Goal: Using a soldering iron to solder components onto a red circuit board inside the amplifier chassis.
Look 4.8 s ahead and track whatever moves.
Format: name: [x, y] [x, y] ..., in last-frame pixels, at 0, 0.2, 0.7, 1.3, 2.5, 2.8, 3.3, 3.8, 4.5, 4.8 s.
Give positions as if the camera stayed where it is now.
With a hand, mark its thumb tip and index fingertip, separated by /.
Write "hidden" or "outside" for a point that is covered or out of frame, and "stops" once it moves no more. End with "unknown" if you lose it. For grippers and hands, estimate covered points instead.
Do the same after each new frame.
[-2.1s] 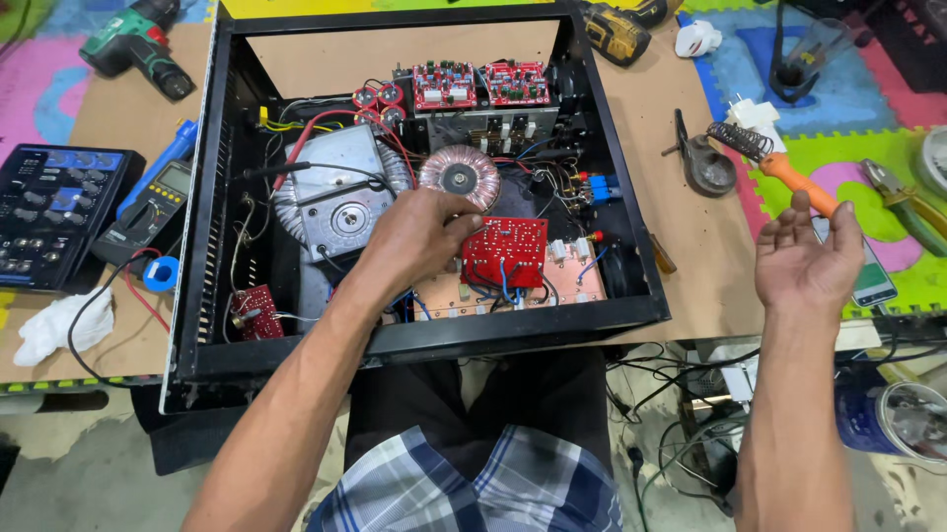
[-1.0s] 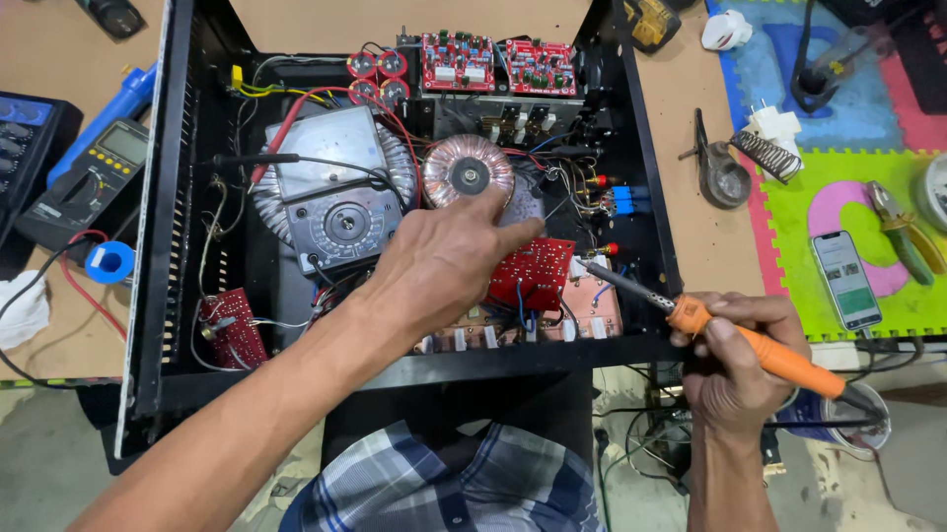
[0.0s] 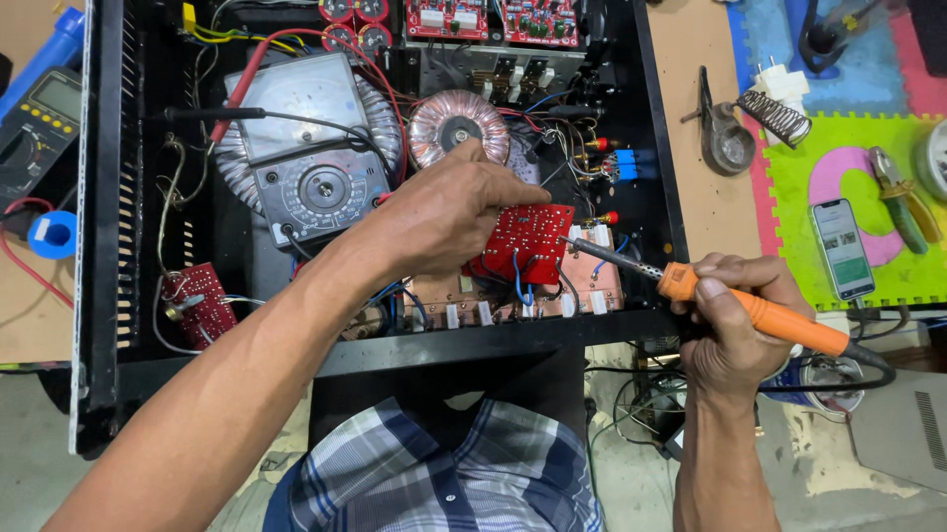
right hand: [707, 282]/[712, 286] [706, 283]/[713, 286] [706, 282]/[712, 285] [707, 286]/[712, 284] [700, 290]/[710, 289] [693, 288]/[700, 286] [690, 292]/[700, 290] [690, 291]/[698, 289] [705, 273]/[712, 273] [704, 273]/[709, 274]

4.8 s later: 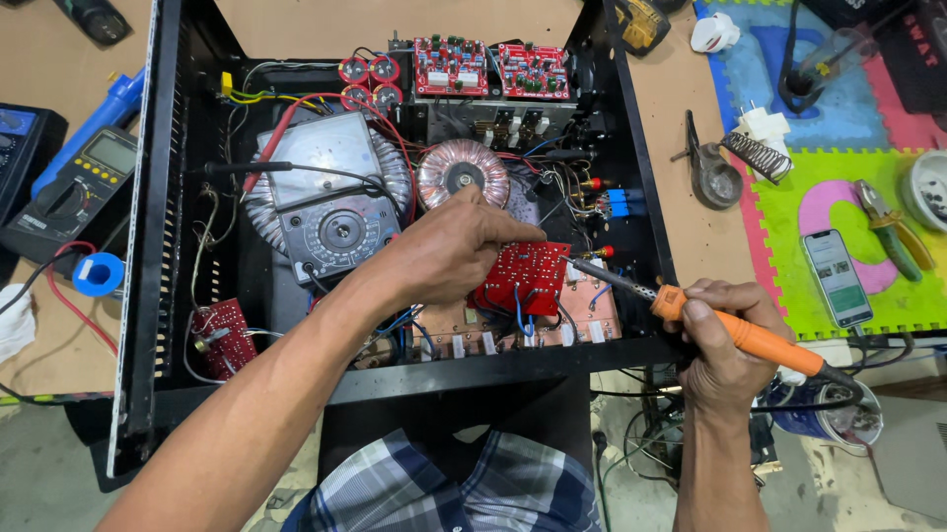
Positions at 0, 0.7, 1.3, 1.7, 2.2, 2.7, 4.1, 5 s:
orange soldering iron: [687, 310] [689, 300] [691, 296] [718, 298] [669, 277] [568, 254] [582, 257] [592, 260]
red circuit board with blue wires: [525, 278] [526, 277] [526, 278] [526, 277] [526, 279] [512, 288] [521, 290] [534, 300]
blue spool of solder wire: [98, 275] [98, 275] [98, 275] [98, 275] [98, 275] [98, 275] outside outside
analog multimeter with test leads: [331, 199] [331, 199] [331, 199] [331, 199] [331, 199] [331, 199] [331, 199] [353, 154]
left hand: [480, 241]/[542, 239] [481, 240]/[542, 238] [480, 241]/[543, 238] [480, 240]/[545, 238] [493, 241]/[526, 234] [482, 248]/[506, 245] outside [420, 183]/[297, 89]
right hand: [692, 304]/[698, 305] [698, 296]/[703, 295] [696, 292]/[702, 290] [733, 297]/[736, 286] [622, 298]/[635, 267] [547, 300]/[538, 254] [557, 292]/[555, 252] [565, 298]/[569, 254]

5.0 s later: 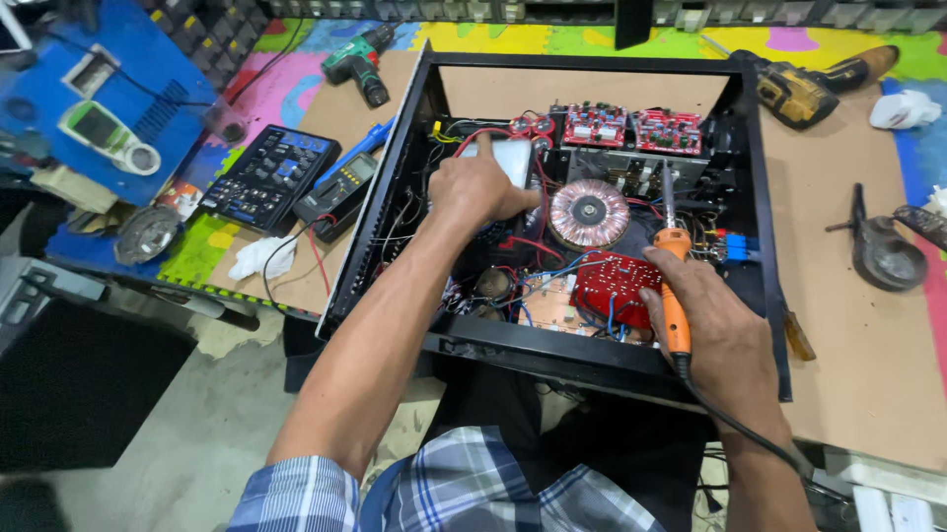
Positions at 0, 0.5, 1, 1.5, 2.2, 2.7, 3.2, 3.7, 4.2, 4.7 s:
red circuit board with blue wires: [616, 288] [609, 288] [606, 282] [603, 279] [605, 281] [606, 278] [609, 278] [626, 277] [629, 264] [624, 255]
blue spool of solder wire: [234, 127] [227, 88] hidden hidden [492, 196] [481, 198] stops
analog multimeter with test leads: [503, 170] [282, 79] [325, 176] [320, 183] stops
left hand: [546, 195]/[478, 126] [329, 52]/[277, 49] [353, 186]/[306, 135] [292, 144]/[275, 133] [515, 218]/[506, 176] [459, 151]/[467, 112] [505, 150]/[517, 127] [623, 260]/[618, 253] [616, 273]/[618, 263] [620, 260]/[622, 251]

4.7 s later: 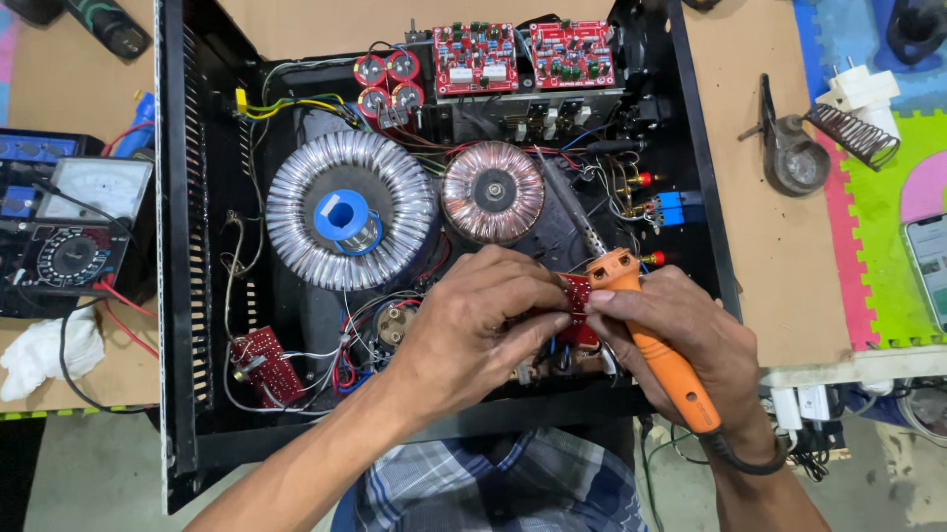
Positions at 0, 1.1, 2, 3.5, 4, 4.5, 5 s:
orange soldering iron: [627, 293] [759, 372] [746, 366] [742, 369] stops
left hand: [569, 320]/[568, 305] [566, 297]/[548, 308] [552, 296]/[543, 307] [563, 296]/[548, 304] stops
right hand: [592, 327]/[601, 299] [769, 379]/[784, 365] [753, 364]/[762, 355] [752, 364]/[756, 359] stops

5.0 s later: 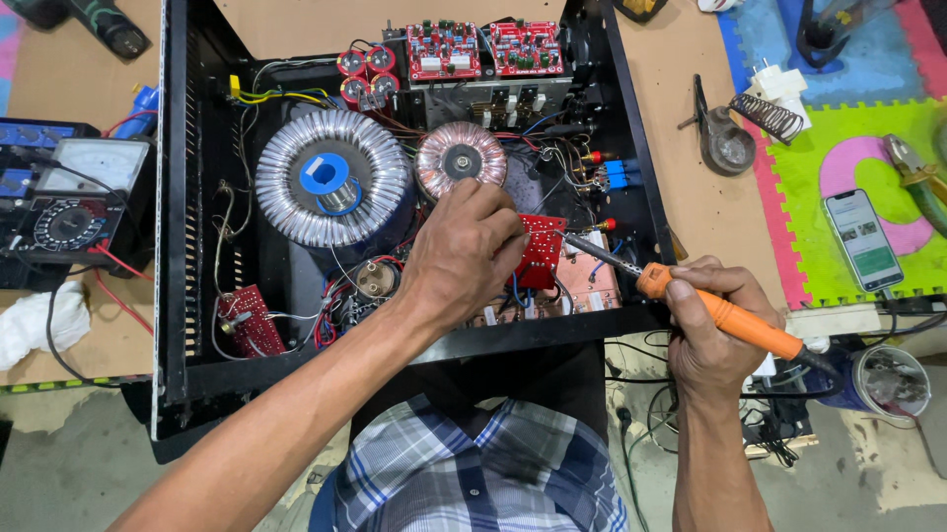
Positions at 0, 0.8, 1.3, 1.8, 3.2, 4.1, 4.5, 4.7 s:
orange soldering iron: [672, 290] [676, 292] [672, 293] [671, 291] [600, 212] [685, 298] [676, 298] [674, 297]
left hand: [524, 231]/[508, 240] [518, 246]/[508, 244] [520, 247]/[513, 245] [524, 248]/[516, 250] [529, 247]/[526, 240] [507, 254]/[502, 258] stops
right hand: [681, 283]/[685, 282] [681, 285]/[690, 286] [676, 284]/[684, 285] [670, 279]/[681, 277] [562, 248]/[579, 204] [697, 299]/[696, 287] [685, 295]/[684, 278] [683, 296]/[684, 279]

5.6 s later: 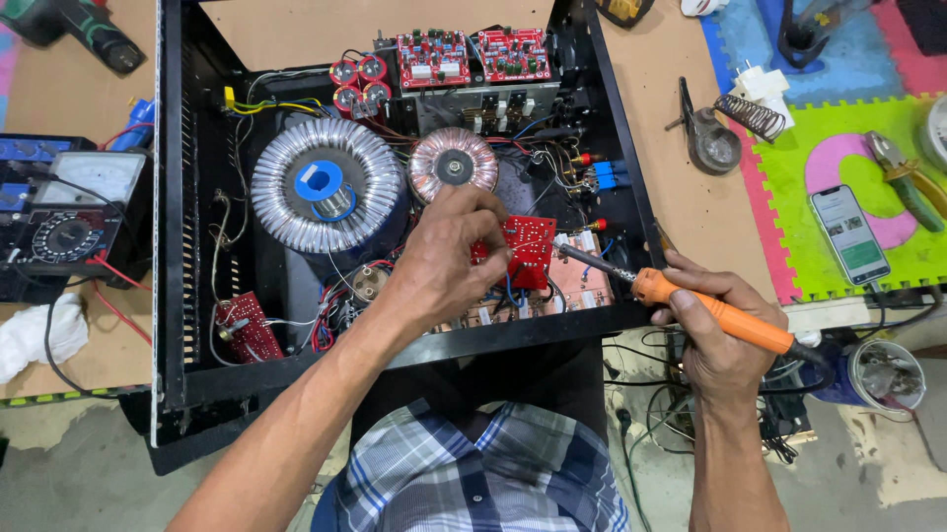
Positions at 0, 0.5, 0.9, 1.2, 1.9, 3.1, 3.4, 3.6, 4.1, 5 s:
orange soldering iron: [669, 294] [668, 293] [677, 285] [670, 299] [664, 301] [661, 304] [659, 304] [658, 303] [658, 303] [665, 275]
right hand: [680, 291]/[674, 276] [679, 292]/[675, 278] [679, 297]/[690, 277] [673, 296]/[678, 289] [667, 297]/[671, 292] [655, 307]/[662, 299] [654, 307]/[660, 301] [652, 307]/[658, 299] [655, 303]/[662, 298] [657, 298]/[675, 261]

